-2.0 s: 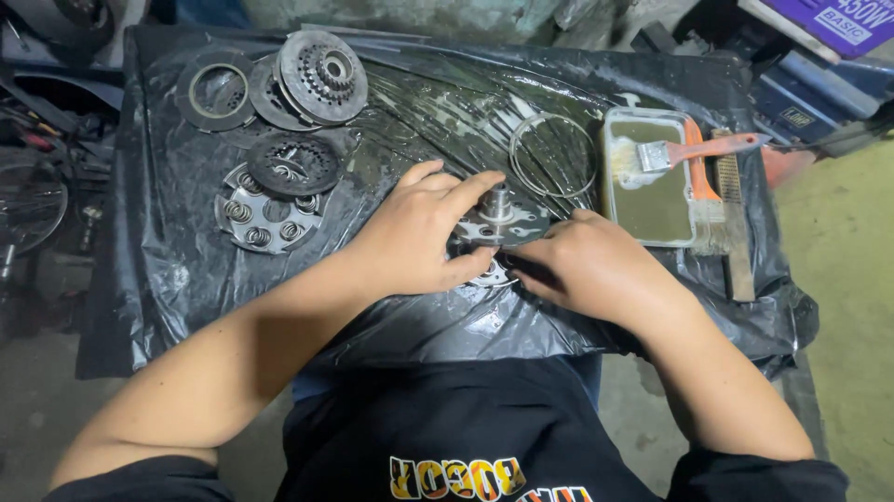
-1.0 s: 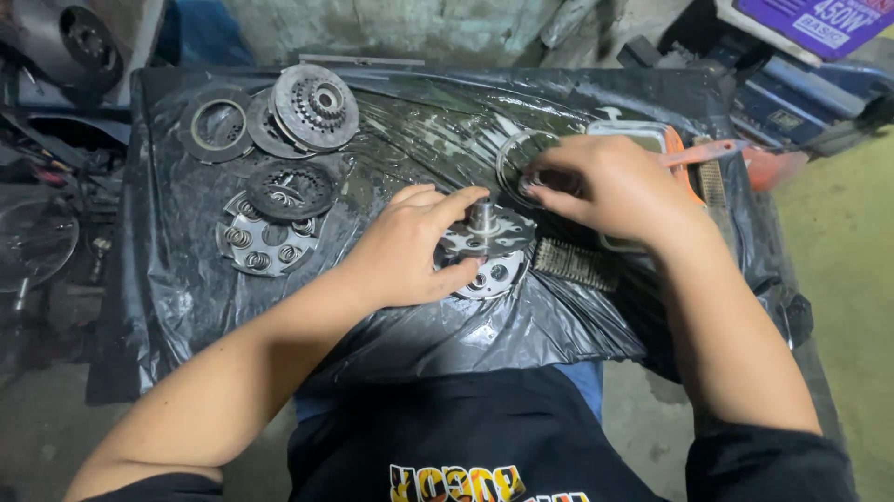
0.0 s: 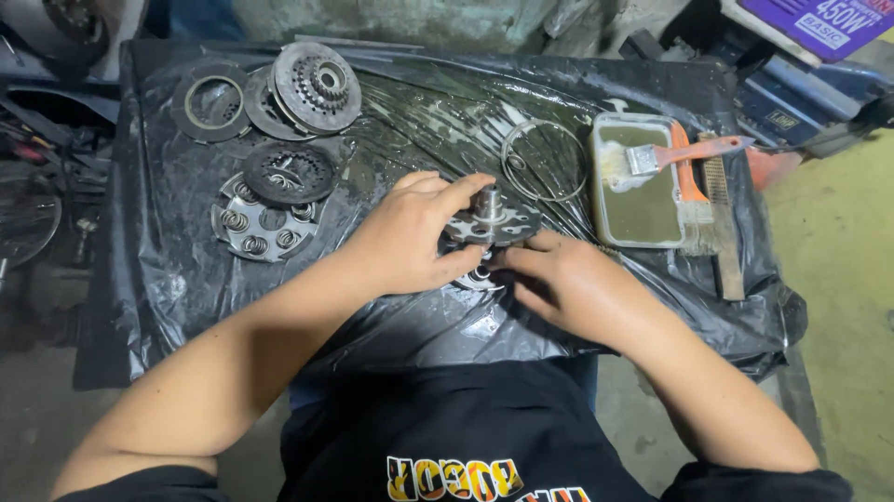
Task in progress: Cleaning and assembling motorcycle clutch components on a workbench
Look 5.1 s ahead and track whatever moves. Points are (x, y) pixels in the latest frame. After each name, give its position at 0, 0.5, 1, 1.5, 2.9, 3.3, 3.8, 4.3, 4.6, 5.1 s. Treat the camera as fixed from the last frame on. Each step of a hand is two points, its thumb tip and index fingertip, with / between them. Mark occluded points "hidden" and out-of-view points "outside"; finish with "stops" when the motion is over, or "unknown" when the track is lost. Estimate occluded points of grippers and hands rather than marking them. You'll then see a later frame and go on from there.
small metal coil spring: hidden hidden hidden hidden hidden hidden hidden (527, 275) (550, 213) (540, 210)
right hand: (510, 291)/(491, 264) (520, 277)/(507, 259) (504, 288)/(504, 264) (480, 291)/(498, 274) (567, 183)/(562, 166) (543, 272)/(523, 285) (481, 278)/(495, 267) (545, 279)/(538, 268) (562, 228)/(578, 203) (515, 278)/(520, 259)

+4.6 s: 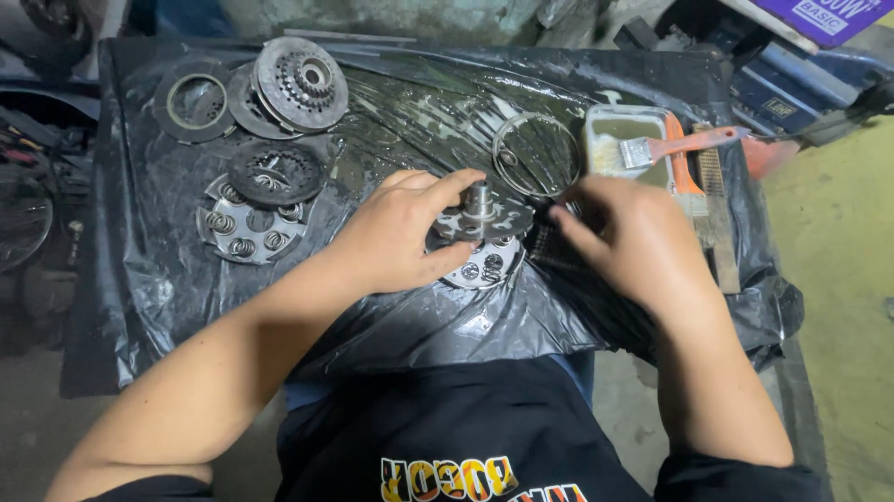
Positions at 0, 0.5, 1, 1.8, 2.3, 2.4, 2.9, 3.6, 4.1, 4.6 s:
right hand: (554, 226)/(570, 200) (507, 277)/(512, 258) (507, 265)/(512, 255) (474, 285)/(474, 271) (475, 283)/(469, 267) (476, 283)/(472, 265) (474, 281)/(466, 267) (509, 278)/(500, 264) (514, 286)/(503, 267) (484, 285)/(480, 269)

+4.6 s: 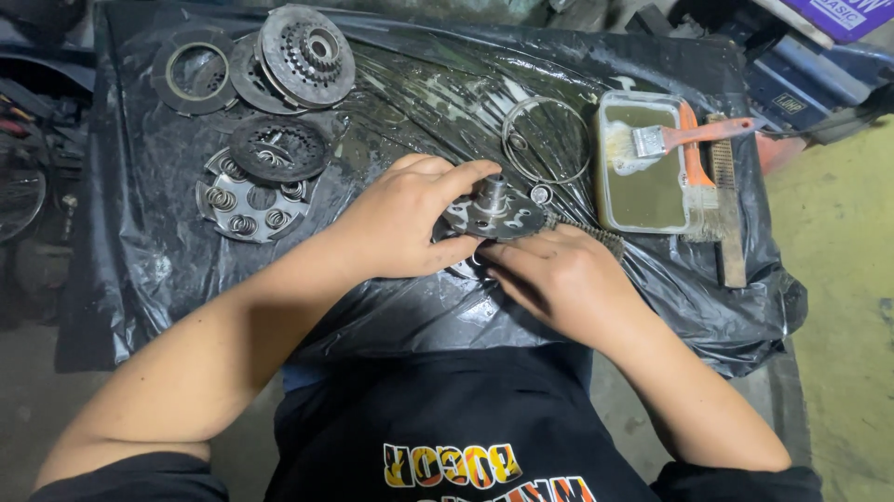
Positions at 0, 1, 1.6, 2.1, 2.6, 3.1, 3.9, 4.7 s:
metal clutch hub plate with shaft: (493, 212) (491, 218) (488, 229) (486, 231) (486, 235) (487, 230) (485, 226) (457, 154)
silver clutch spring plate: (474, 262) (474, 262) (474, 262) (474, 262) (483, 264) (490, 265) (491, 250) hidden
left hand: (471, 244)/(489, 170) (465, 252)/(489, 177) (484, 286)/(497, 195) (484, 288)/(491, 198) (486, 287)/(494, 209) (485, 305)/(494, 202) (486, 283)/(504, 180) (470, 211)/(459, 111)
right hand: (490, 273)/(486, 256) (537, 271)/(520, 264) (562, 225)/(551, 217) (523, 253)/(522, 205) (513, 276)/(513, 226) (540, 233)/(531, 207) (548, 235)/(536, 205) (575, 234)/(571, 206)

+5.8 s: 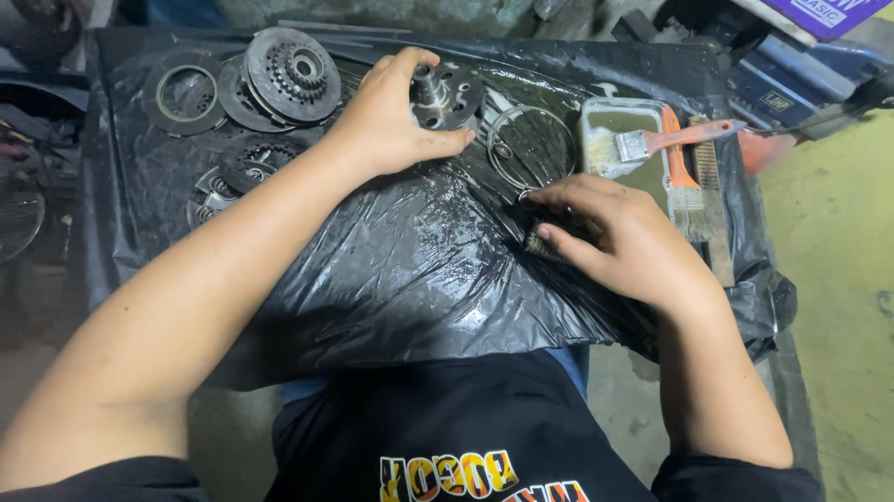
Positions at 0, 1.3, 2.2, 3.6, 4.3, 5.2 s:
metal clutch hub plate with shaft: (441, 96) (523, 75) (514, 69) stops
small metal coil spring: hidden hidden (476, 148) hidden hidden (547, 70)
left hand: (471, 140)/(436, 62) (546, 122)/(523, 45) (473, 175)/(485, 137) (533, 80)/(549, 76) (514, 86)/(548, 70) (532, 62)/(521, 52)
right hand: (541, 232)/(530, 202) (532, 234)/(525, 206) (571, 223)/(560, 193) (592, 222)/(584, 190) (553, 90)/(553, 74) (557, 89)/(563, 48)

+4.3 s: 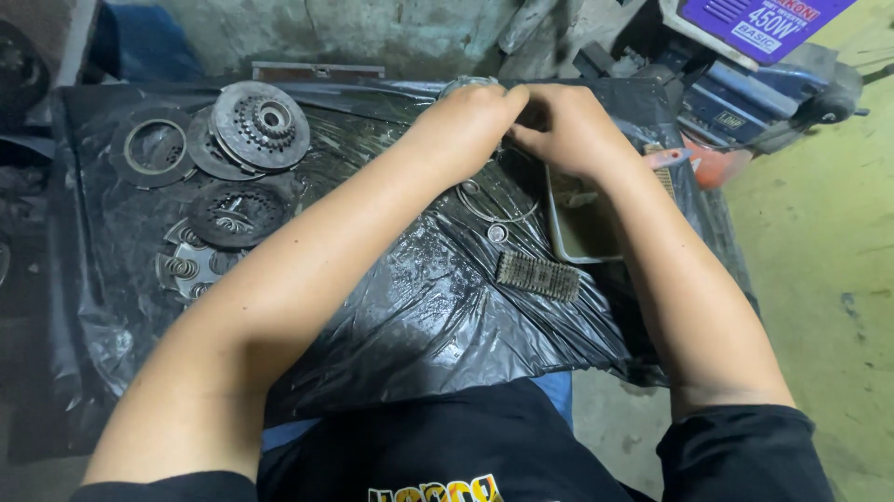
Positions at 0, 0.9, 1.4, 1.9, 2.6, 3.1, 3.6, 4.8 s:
dark toothed clutch friction disc: (239, 215) (239, 215) (239, 215) (239, 215) (233, 218) (238, 217) (405, 196) (432, 207)
left hand: (477, 126)/(508, 111) (491, 105)/(480, 95) (483, 145)/(483, 129) (468, 112)/(465, 103) (264, 255)/(210, 186) (267, 249)/(221, 194) (414, 259)/(368, 149) (400, 197)/(404, 191)
right hand: (514, 128)/(513, 113) (518, 127)/(522, 89) (504, 146)/(497, 120) (503, 133)/(508, 114) (460, 159)/(456, 111) (416, 236)/(401, 174) (431, 235)/(428, 199) (431, 205)/(433, 202)

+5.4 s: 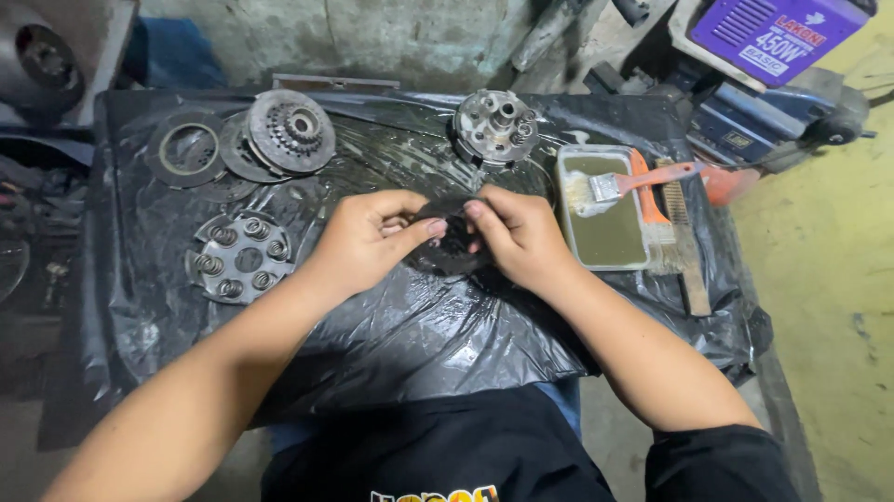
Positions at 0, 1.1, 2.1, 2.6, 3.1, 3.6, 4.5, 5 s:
dark toothed clutch friction disc: (451, 234) (465, 218) (462, 197) (451, 204) (434, 248) (472, 230) (517, 110) (498, 112)
left hand: (444, 228)/(443, 217) (454, 248)/(454, 235) (438, 230)/(435, 212) (404, 190)/(415, 230) (426, 211)/(399, 246) (433, 211)/(419, 243) (445, 243)/(443, 250) (445, 246)/(441, 254)
right hand: (473, 204)/(471, 231) (501, 184)/(482, 217) (496, 182)/(497, 207) (487, 197)/(480, 223) (463, 228)/(473, 248) (500, 197)/(512, 225) (544, 96)/(543, 87) (524, 89)/(523, 76)

